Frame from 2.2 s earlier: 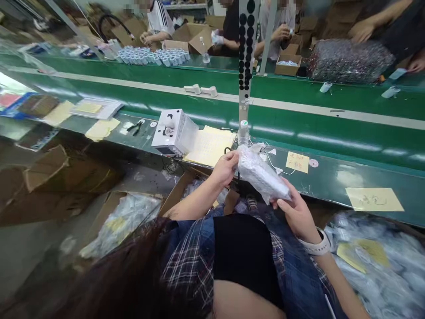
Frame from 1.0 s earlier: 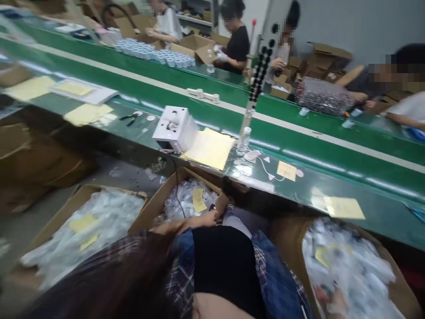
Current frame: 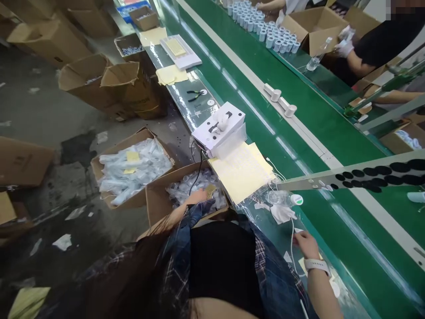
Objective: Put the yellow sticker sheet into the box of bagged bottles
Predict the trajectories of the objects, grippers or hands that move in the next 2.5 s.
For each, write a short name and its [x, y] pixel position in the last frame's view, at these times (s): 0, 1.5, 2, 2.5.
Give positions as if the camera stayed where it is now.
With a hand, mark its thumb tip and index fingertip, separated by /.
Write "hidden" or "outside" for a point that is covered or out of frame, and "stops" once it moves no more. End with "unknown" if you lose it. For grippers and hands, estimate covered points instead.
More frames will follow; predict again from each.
black cable: [197, 173] [288, 154] [283, 137] [285, 146]
white cable: [292, 239] hidden [301, 156] [318, 193]
left hand: [216, 196]/[212, 198] [287, 176]/[286, 174] [297, 146]/[291, 150] [292, 169]/[286, 171]

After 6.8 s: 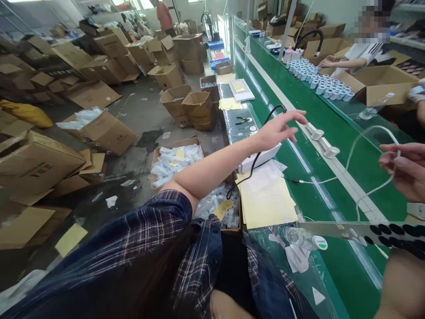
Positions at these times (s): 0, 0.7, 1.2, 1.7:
black cable: [256, 159] [259, 134] [245, 137] [236, 129]
white cable: hidden [297, 65] [271, 79] [269, 94]
yellow sticker sheet: [266, 198] [266, 198] [266, 198] [265, 189]
bubble wrap piece: [264, 176] [264, 176] [259, 172] [249, 201]
left hand: [296, 128]/[304, 126] [289, 60]/[299, 79] [284, 79]/[290, 92] [273, 70]/[275, 79]

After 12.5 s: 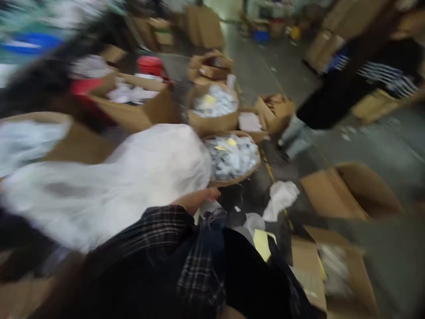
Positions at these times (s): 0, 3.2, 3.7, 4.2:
yellow sticker sheet: hidden hidden [231, 217] outside

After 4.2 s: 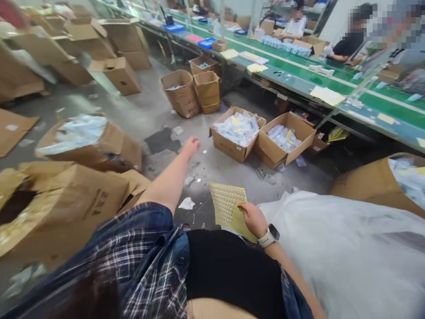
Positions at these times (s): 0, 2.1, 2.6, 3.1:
yellow sticker sheet: [230, 209] [281, 141] [299, 129] [304, 129]
left hand: [213, 128]/[212, 129] [276, 139]/[271, 140] [297, 129]/[294, 127] [326, 131]/[324, 134]

